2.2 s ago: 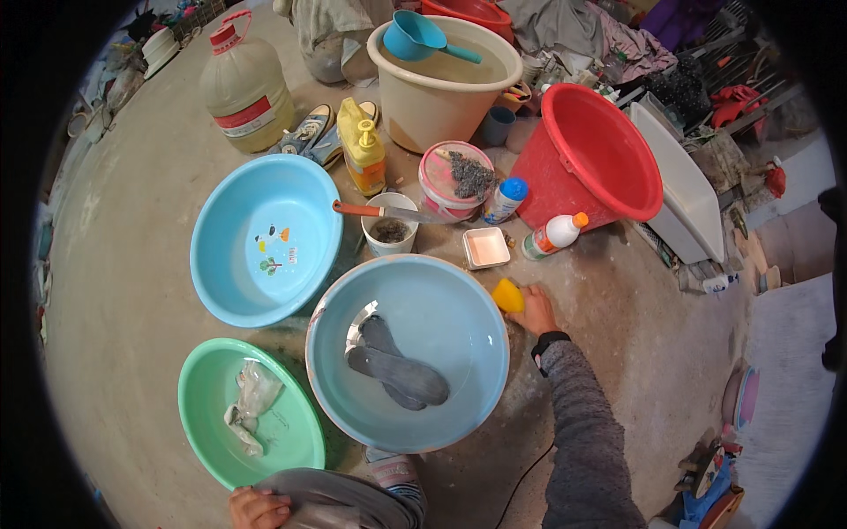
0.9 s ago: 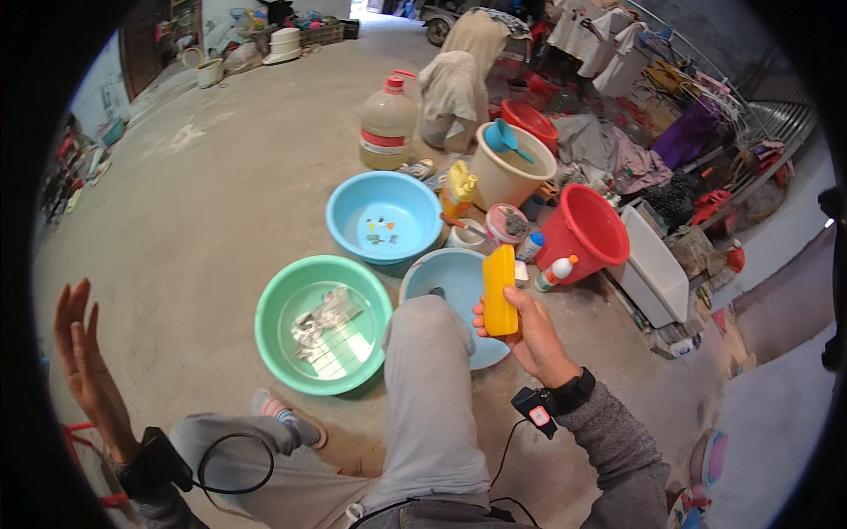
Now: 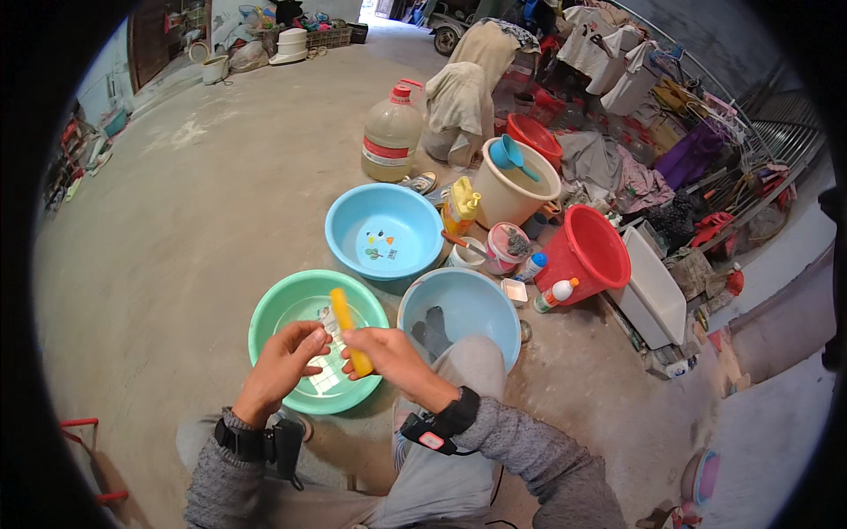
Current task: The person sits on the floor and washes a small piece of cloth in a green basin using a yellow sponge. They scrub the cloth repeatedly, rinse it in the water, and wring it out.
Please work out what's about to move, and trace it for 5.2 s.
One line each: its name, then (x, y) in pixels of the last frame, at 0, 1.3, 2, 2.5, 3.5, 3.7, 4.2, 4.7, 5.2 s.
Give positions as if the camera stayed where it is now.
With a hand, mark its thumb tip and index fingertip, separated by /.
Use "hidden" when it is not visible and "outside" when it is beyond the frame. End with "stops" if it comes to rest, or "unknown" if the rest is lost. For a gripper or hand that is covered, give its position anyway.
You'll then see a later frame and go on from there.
yellow soap bar: (351, 331) (303, 268) (294, 256) (296, 266) (271, 300) (270, 303) (269, 309) (220, 295) (144, 290)
white printed plastic cup: (466, 255) (466, 255) (466, 250) (423, 223) (313, 271) (307, 271) (298, 274) (236, 247) (165, 252)
knife with a wooden handle: (466, 245) (464, 252) (480, 252) (446, 226) (341, 269) (335, 268) (321, 266) (279, 182) (175, 239)
left hand: (320, 328)/(325, 329) (279, 243)/(299, 259) (272, 234)/(298, 245) (313, 258)/(313, 263) (278, 288)/(292, 295) (270, 288)/(290, 293) (263, 288)/(291, 288) (200, 270)/(233, 266) (140, 264)/(156, 274)
right hand: (348, 328)/(343, 351) (458, 258)/(463, 248) (468, 256)/(472, 252) (440, 250)/(436, 233) (362, 317)/(341, 292) (356, 315)/(333, 290) (354, 318)/(321, 291) (318, 205)/(283, 175) (168, 222)/(174, 231)

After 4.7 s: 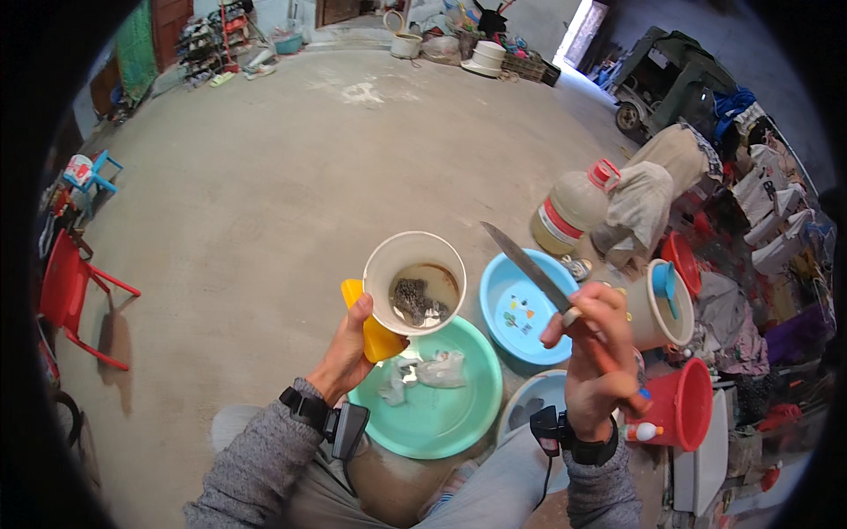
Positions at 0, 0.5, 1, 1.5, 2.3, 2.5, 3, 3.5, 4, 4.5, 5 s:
yellow soap bar: (372, 325) (269, 253) (289, 266) (320, 254) (409, 205) (431, 198) (466, 177) (517, 165) (552, 162) (567, 163) (501, 137)
white printed plastic cup: (414, 283) (316, 228) (326, 255) (341, 253) (410, 198) (430, 188) (466, 164) (515, 150) (552, 144) (567, 144) (516, 153)
knife with a wooden handle: (566, 311) (344, 238) (339, 259) (353, 268) (408, 244) (423, 237) (446, 217) (481, 206) (512, 205) (520, 203) (513, 202)
left hand: (365, 293)/(396, 295) (278, 227)/(291, 242) (302, 251)/(301, 262) (343, 266)/(317, 254) (405, 231)/(396, 187) (422, 223)/(421, 177) (449, 203)/(461, 152) (496, 191)/(519, 138) (526, 193)/(557, 131) (540, 192)/(574, 131) (513, 180)/(489, 119)
right hand: (625, 400)/(568, 299) (350, 219)/(348, 227) (344, 255)/(344, 260) (363, 267)/(353, 265) (418, 252)/(406, 240) (434, 246)/(423, 232) (456, 229)/(447, 212) (490, 221)/(482, 202) (521, 222)/(515, 197) (527, 223)/(523, 195) (530, 223)/(510, 202)

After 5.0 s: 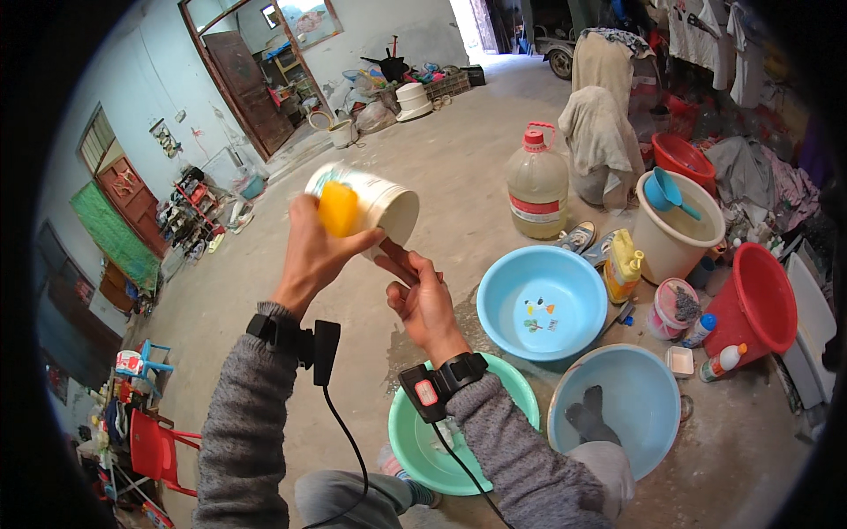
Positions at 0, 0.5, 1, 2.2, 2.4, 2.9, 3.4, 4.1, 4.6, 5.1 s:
yellow soap bar: (337, 210) (343, 354) (363, 369) (394, 366) (392, 366) (410, 369) (432, 370) (411, 363) (409, 367) (384, 370)
white printed plastic cup: (367, 208) (370, 319) (398, 338) (439, 340) (435, 338) (450, 341) (572, 314) (646, 317) (655, 335) (654, 335)
knife with a wooden handle: (389, 246) (399, 308) (415, 332) (439, 320) (436, 329) (468, 329) (615, 307) (663, 319) (669, 339) (671, 343)
left hand: (369, 233)/(323, 203) (329, 319)/(359, 334) (356, 343)/(382, 356) (398, 344)/(410, 354) (393, 343)/(412, 355) (414, 344)/(430, 357) (424, 342)/(438, 352) (398, 334)/(420, 346) (388, 334)/(416, 351) (351, 337)/(392, 355)
right hand: (413, 254)/(390, 246) (410, 296)/(413, 312) (439, 305)/(439, 322) (460, 305)/(469, 309) (458, 310)/(468, 318) (472, 334)/(485, 325) (615, 318)/(615, 310) (661, 329)/(664, 321) (667, 349)/(669, 341) (687, 391)/(686, 388)

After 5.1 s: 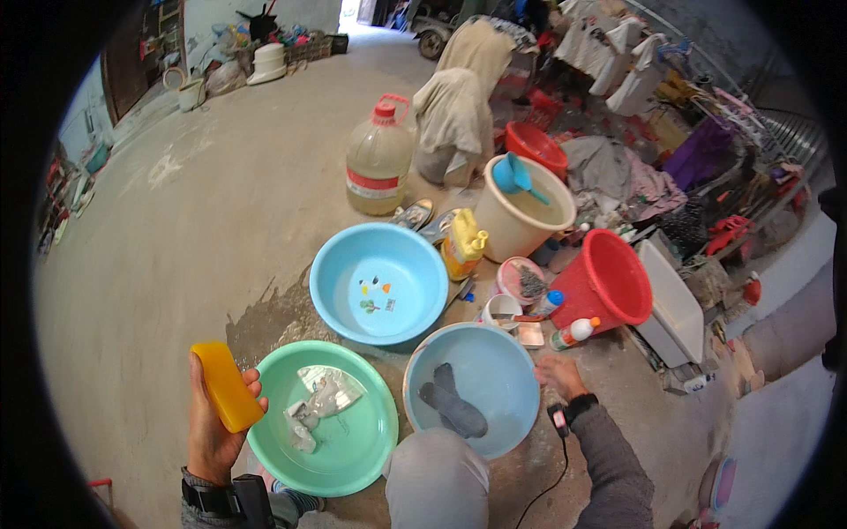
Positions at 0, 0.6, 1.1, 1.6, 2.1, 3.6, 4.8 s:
yellow soap bar: (228, 386) (195, 428) (282, 473) (320, 457) (351, 404) (343, 384) (325, 427)
white sock: (299, 427) (299, 427) (299, 427) (299, 427) (299, 427) (267, 416) (304, 432)
left hand: (186, 353)/(232, 366) (151, 407)/(198, 397) (238, 454)/(278, 443) (281, 455)/(299, 450) (258, 457)/(265, 453) (248, 406)/(253, 409) (295, 438)/(298, 430)
right hand: (543, 363)/(541, 360) (476, 499)/(468, 481) (310, 489)/(306, 462) (320, 454)/(312, 449) (353, 391)/(349, 395) (349, 373)/(338, 376) (331, 418)/(318, 419)

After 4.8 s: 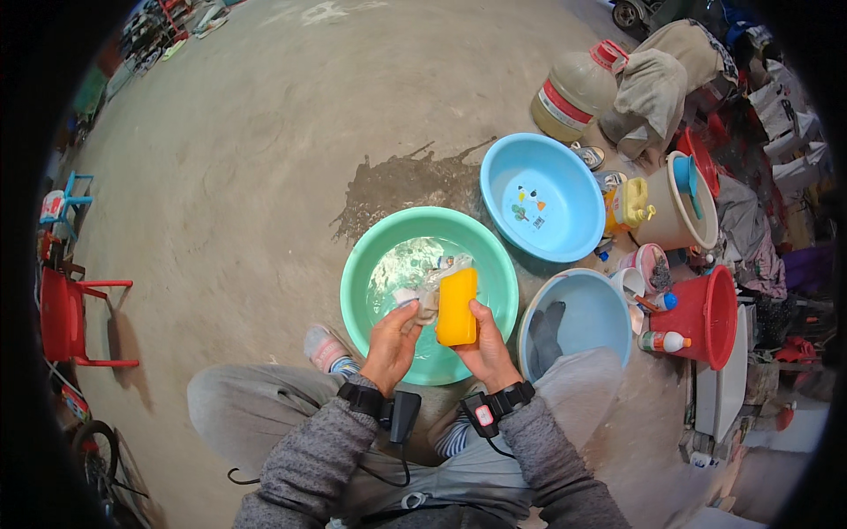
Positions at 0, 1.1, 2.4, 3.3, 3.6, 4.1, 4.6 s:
yellow soap bar: (457, 307) (463, 329) (439, 306) (431, 310) (433, 311) (417, 311) (361, 318)
white sock: (417, 302) (404, 313) (413, 312) (407, 310) (405, 311) (386, 309) (383, 282)
left hand: (412, 304)/(415, 298) (405, 316)/(402, 303) (378, 298)/(425, 297) (370, 299)/(429, 297) (369, 299)/(431, 295) (348, 288)/(414, 279) (258, 316)/(351, 287)
right hand: (474, 300)/(450, 296) (478, 320)/(456, 317) (421, 326)/(439, 292) (420, 331)/(436, 295) (421, 330)/(439, 294) (522, 309)/(512, 280) (633, 380)/(584, 322)

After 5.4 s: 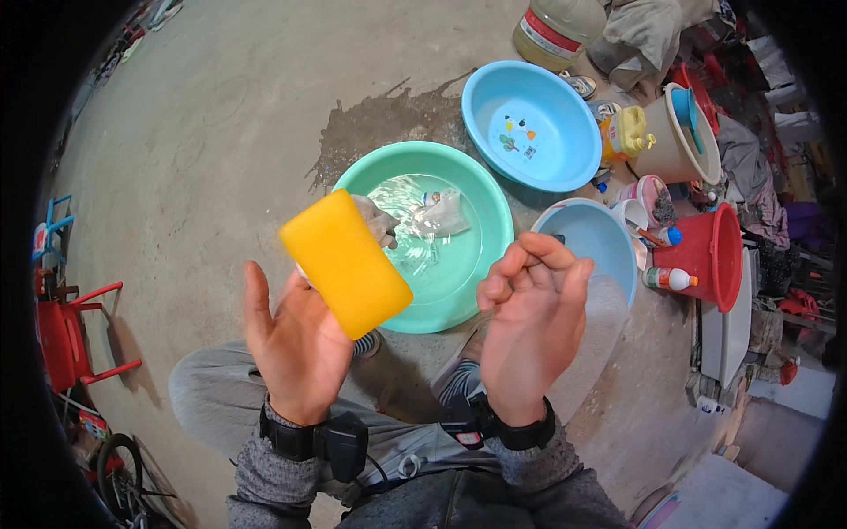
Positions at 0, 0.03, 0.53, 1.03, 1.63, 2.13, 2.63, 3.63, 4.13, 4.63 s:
yellow soap bar: (345, 263) (346, 262) (379, 262) (399, 265) (424, 269) (430, 271) (411, 262) stops
white sock: (373, 224) (375, 225) (409, 232) (443, 238) (421, 268) (432, 254) (417, 262) (406, 253) (397, 249) (395, 247)
left hand: (241, 264)/(334, 228) (244, 262)/(336, 228) (297, 244)/(371, 226) (352, 239)/(397, 234) (395, 252)/(423, 241) (401, 253)/(431, 243) (390, 251)/(416, 240) (395, 253)/(423, 243) stops
right hand: (595, 269)/(527, 236) (589, 264)/(524, 234) (467, 227)/(444, 229) (480, 223)/(475, 210) (431, 275)/(427, 255) (438, 257)/(436, 244) (418, 306)/(406, 267) (407, 300)/(413, 254) (406, 300)/(411, 256) (400, 300)/(406, 258)

